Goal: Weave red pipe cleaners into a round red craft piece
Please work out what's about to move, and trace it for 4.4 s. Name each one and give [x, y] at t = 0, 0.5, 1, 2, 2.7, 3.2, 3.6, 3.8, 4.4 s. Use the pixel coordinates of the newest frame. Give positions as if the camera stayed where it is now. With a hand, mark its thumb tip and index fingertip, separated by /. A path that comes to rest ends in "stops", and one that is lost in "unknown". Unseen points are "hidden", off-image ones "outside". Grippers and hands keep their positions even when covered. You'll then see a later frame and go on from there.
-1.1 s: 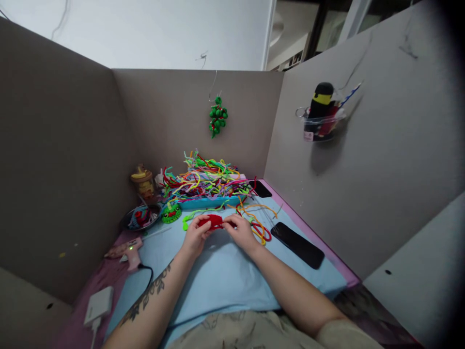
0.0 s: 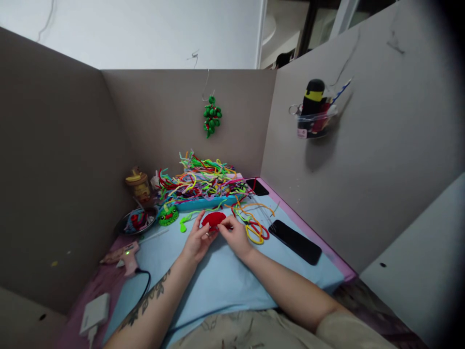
round red pipe cleaner craft piece: [214, 220] [212, 221] [212, 222] [211, 223] [209, 222] [210, 222] [210, 222] [210, 221] [191, 211]
left hand: [210, 224]/[205, 211] [211, 224]/[207, 217] [214, 226]/[208, 219] [208, 223]/[202, 216] [204, 221]/[204, 215] [213, 226]/[209, 216] [214, 227]/[209, 215] [212, 226]/[207, 216] [188, 216]/[181, 207]
right hand: [220, 225]/[221, 228] [218, 228]/[219, 230] [219, 226]/[225, 221] [217, 228]/[221, 224] [218, 231]/[217, 226] [221, 224]/[221, 224] [220, 225]/[222, 224] [219, 225]/[222, 224] [233, 213]/[229, 213]

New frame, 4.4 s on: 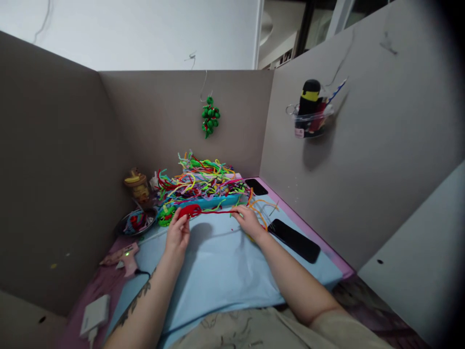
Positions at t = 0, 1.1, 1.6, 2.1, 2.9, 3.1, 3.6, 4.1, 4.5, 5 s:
round red pipe cleaner craft piece: [190, 211] [194, 211] [177, 207] [200, 214] [206, 217] [209, 219] stops
left hand: [187, 216]/[181, 208] [190, 217]/[184, 207] [174, 214]/[167, 207] [201, 220]/[195, 211] [203, 222]/[199, 212] [204, 223]/[203, 213] [204, 223]/[203, 213] [199, 221]/[205, 211] [208, 223]/[205, 214] [209, 224]/[205, 214]
right hand: [233, 213]/[229, 213] [244, 207]/[237, 204] [266, 201]/[264, 197] [248, 206]/[248, 202] [231, 216]/[230, 214] [231, 216]/[231, 214] [227, 218]/[230, 217] [223, 219]/[226, 219] [221, 222]/[219, 219] [223, 219]/[223, 219]

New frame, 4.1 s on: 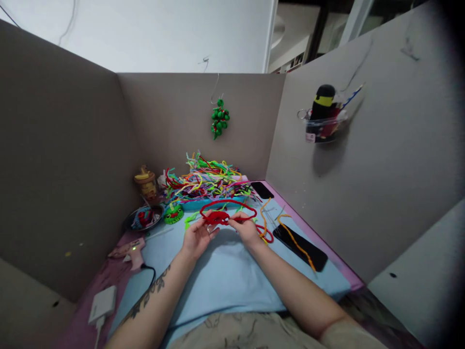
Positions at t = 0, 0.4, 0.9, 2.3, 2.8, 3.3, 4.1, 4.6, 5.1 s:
left hand: [205, 220]/[211, 211] [213, 223]/[210, 214] [214, 224]/[211, 213] [214, 224]/[210, 213] [213, 223]/[209, 212] [209, 221]/[205, 210] [214, 223]/[209, 212] [216, 225]/[211, 213] [216, 226]/[212, 214]

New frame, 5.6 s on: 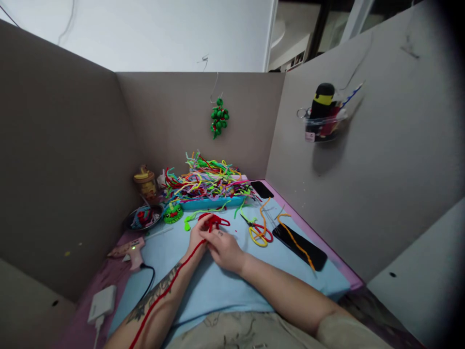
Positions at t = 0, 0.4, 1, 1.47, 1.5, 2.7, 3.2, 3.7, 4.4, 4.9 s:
round red pipe cleaner craft piece: [214, 222] [202, 215] [195, 211] [207, 212] [207, 213] [210, 214] stops
left hand: [215, 226]/[211, 215] [205, 219]/[200, 210] [198, 215]/[190, 207] [214, 225]/[211, 213] [214, 225]/[211, 213] [210, 221]/[207, 218] [213, 223]/[208, 220] [216, 225]/[211, 220] [215, 224]/[212, 218] [211, 221]/[208, 219]
right hand: [210, 244]/[202, 236] [225, 219]/[225, 217] [232, 215]/[232, 221] [223, 223]/[222, 214] [224, 223]/[222, 213] [221, 221]/[219, 226] [219, 221]/[221, 221] [221, 219]/[222, 219] [222, 219]/[223, 222] [234, 211]/[234, 211]

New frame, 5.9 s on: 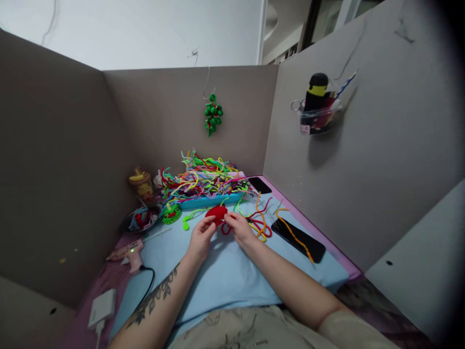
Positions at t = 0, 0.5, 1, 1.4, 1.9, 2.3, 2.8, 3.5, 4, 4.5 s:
round red pipe cleaner craft piece: [217, 214] [220, 225] [217, 233] [217, 234] [210, 226] [208, 225] [208, 224] [213, 228] [220, 233] [221, 230]
left hand: [215, 224]/[214, 217] [217, 226]/[211, 209] [223, 238]/[222, 217] [223, 239]/[224, 220] [218, 230]/[213, 212] [216, 226]/[209, 212] [215, 228]/[216, 214] [222, 237]/[213, 209] [224, 247]/[221, 214] [228, 247]/[217, 212]
right hand: [224, 215]/[225, 220] [224, 220]/[228, 226] [220, 229]/[223, 233] [220, 229]/[222, 233] [225, 224]/[225, 214] [220, 224]/[216, 223] [217, 227]/[218, 229] [220, 227]/[219, 225] [223, 222]/[224, 221] [224, 222]/[223, 222]

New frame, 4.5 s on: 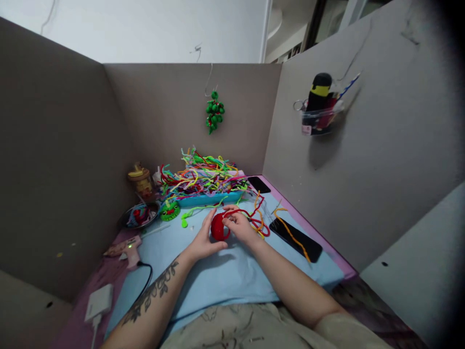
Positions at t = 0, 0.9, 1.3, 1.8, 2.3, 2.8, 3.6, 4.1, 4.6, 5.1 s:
round red pipe cleaner craft piece: [219, 228] [209, 221] [203, 216] [176, 205] [212, 222] [215, 226] [214, 226] [208, 217] [209, 218] [216, 224]
left hand: [226, 245]/[216, 210] [217, 227]/[213, 211] [209, 217]/[203, 204] [181, 206]/[169, 197] [217, 230]/[216, 211] [219, 235]/[221, 215] [219, 238]/[219, 215] [211, 221]/[209, 204] [211, 223]/[212, 207] [218, 233]/[220, 215]
right hand: [223, 220]/[222, 220] [223, 220]/[216, 220] [234, 227]/[232, 211] [263, 201]/[259, 198] [244, 204]/[241, 202] [245, 203]/[243, 203] [227, 219]/[227, 222] [228, 217]/[228, 204] [237, 207]/[236, 207] [230, 216]/[228, 215]

